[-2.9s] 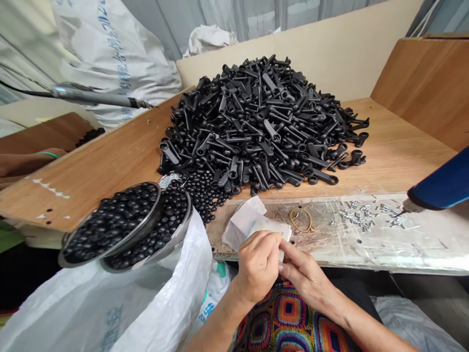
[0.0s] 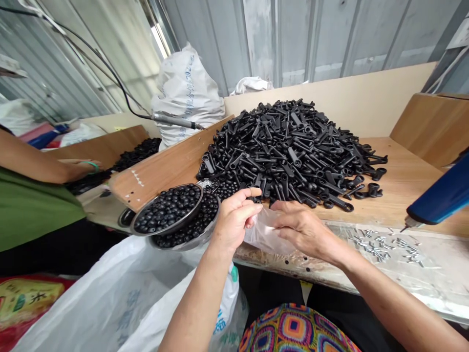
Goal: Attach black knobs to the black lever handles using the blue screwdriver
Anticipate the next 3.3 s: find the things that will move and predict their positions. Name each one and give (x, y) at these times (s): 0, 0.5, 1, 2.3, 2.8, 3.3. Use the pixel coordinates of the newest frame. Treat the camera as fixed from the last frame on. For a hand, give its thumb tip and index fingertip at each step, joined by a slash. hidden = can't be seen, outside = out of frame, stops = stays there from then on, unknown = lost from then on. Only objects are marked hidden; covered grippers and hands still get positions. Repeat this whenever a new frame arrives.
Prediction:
small spiral notebook: (260, 233) (318, 260) outside hidden hidden (371, 271)
small clear plastic bag: (265, 233) (321, 257) (394, 336) hidden hidden (362, 265)
left hand: (261, 205)/(261, 194) (299, 229)/(299, 206) outside unknown
right hand: (278, 229)/(274, 236) (338, 297)/(329, 226) outside unknown

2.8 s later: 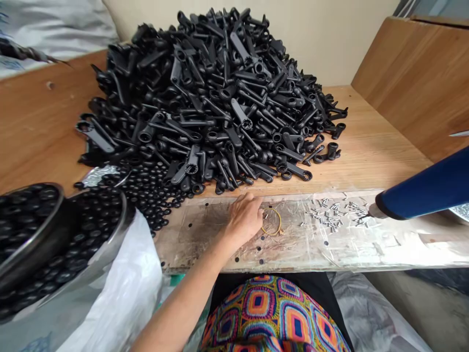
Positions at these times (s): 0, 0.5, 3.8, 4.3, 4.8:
small spiral notebook: hidden (328, 274) outside hidden hidden
small clear plastic bag: hidden (319, 267) outside hidden hidden
left hand: (261, 208)/(266, 204) (323, 306)/(309, 231) (361, 299)/(347, 273) unknown

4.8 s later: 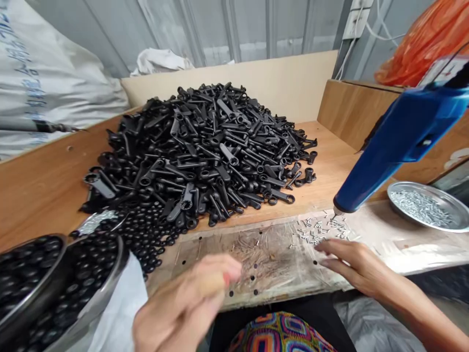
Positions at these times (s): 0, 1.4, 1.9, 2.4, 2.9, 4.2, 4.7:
black lever handle: hidden (188, 293) (177, 283) (213, 262) (257, 256) (262, 262) (227, 260)
round black knob: hidden hidden hidden (235, 255) (277, 254) (273, 263) (237, 259)
left hand: (216, 277)/(220, 265) (198, 286)/(201, 282) (187, 270)/(196, 269) (232, 255)/(234, 253) (267, 255)/(269, 251) (264, 262)/(261, 247) (232, 263)/(234, 242)
right hand: (328, 256)/(316, 252) (174, 245)/(176, 251) (181, 241)/(182, 246) (236, 261)/(228, 258) (278, 263)/(273, 257) (273, 265)/(268, 263) (239, 276)/(234, 254)

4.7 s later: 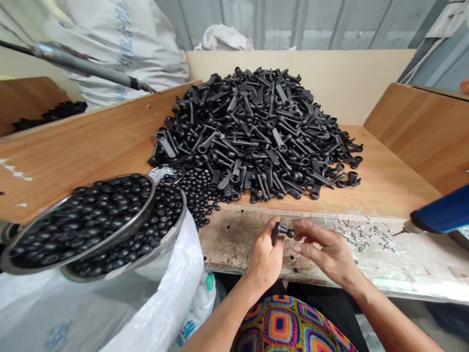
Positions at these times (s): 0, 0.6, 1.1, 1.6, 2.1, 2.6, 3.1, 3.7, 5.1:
black lever handle: (277, 233) (247, 231) (228, 230) (228, 230) (224, 231) stops
black lever handle: hidden hidden (350, 175) (356, 176) (273, 308) (251, 274) (244, 287) (237, 260) (306, 251)
round black knob: (291, 234) (258, 229) (239, 226) stops
round black knob: hidden hidden hidden hidden hidden hidden hidden (256, 224) (322, 254)
left hand: (282, 236)/(283, 220) (229, 240)/(234, 232) (231, 238)/(230, 230) (229, 238)/(230, 231) (271, 281)/(296, 318) (254, 292)/(263, 275) (251, 306)/(256, 302) (243, 261)/(250, 257) (302, 254)/(300, 234)
right hand: (297, 248)/(292, 228) (232, 224)/(239, 232) (350, 179)/(346, 177) (357, 180)/(359, 181) (300, 290)/(295, 313) (309, 246)/(308, 232) (220, 210)/(222, 213) (254, 231)/(254, 224) (324, 256)/(316, 253)

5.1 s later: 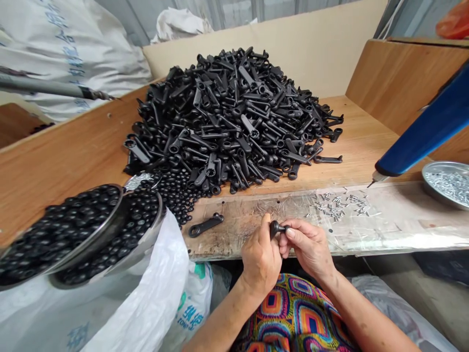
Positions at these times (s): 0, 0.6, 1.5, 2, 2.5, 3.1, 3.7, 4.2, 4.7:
black lever handle: (274, 230) (235, 237) (207, 224) (206, 229) stops
black lever handle: hidden hidden hidden (292, 185) (208, 251) (211, 261) (229, 231) (267, 228) (270, 233)
black lever handle: hidden hidden hidden (302, 180) (286, 194) stops
round black knob: (287, 230) (242, 228) (218, 221) stops
round black knob: hidden hidden hidden hidden hidden hidden (245, 226) (280, 228) (283, 230)
left hand: (269, 233)/(267, 215) (239, 247)/(245, 226) (212, 230)/(210, 225) (237, 245)/(242, 244) (213, 249)/(223, 246) (209, 266)/(217, 263) (229, 237)/(227, 219) (265, 235)/(262, 214) (272, 238)/(263, 219)
right hand: (286, 232)/(280, 230) (244, 241)/(235, 237) (287, 177)/(290, 176) (295, 194)/(303, 201) (200, 226)/(202, 234) (184, 217)/(186, 218) (244, 228)/(241, 225) (283, 229)/(277, 226) (285, 231)/(281, 230)

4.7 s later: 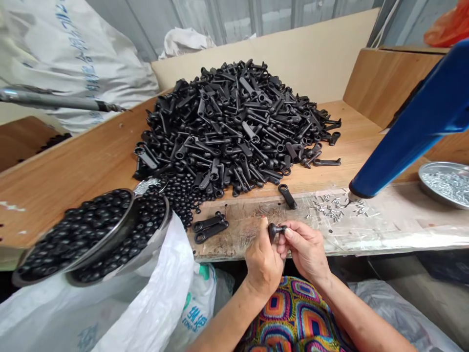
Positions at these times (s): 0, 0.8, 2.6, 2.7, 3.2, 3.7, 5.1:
black lever handle: (272, 233) (219, 239) (223, 233) stops
black lever handle: (287, 197) (287, 197) (241, 264) (243, 265) (228, 269) (266, 237) (270, 233)
round black knob: (284, 230) hidden (233, 220) stops
left hand: (274, 238)/(265, 219) (225, 241)/(210, 221) (218, 272)/(232, 266) (219, 271)/(233, 264) (218, 264)/(227, 269) (267, 240)/(271, 245) (269, 235)/(259, 220)
right hand: (286, 230)/(282, 230) (220, 229)/(227, 232) (208, 201)/(213, 204) (207, 201)/(212, 204) (215, 199)/(215, 206) (281, 229)/(278, 227) (278, 227)/(276, 229)

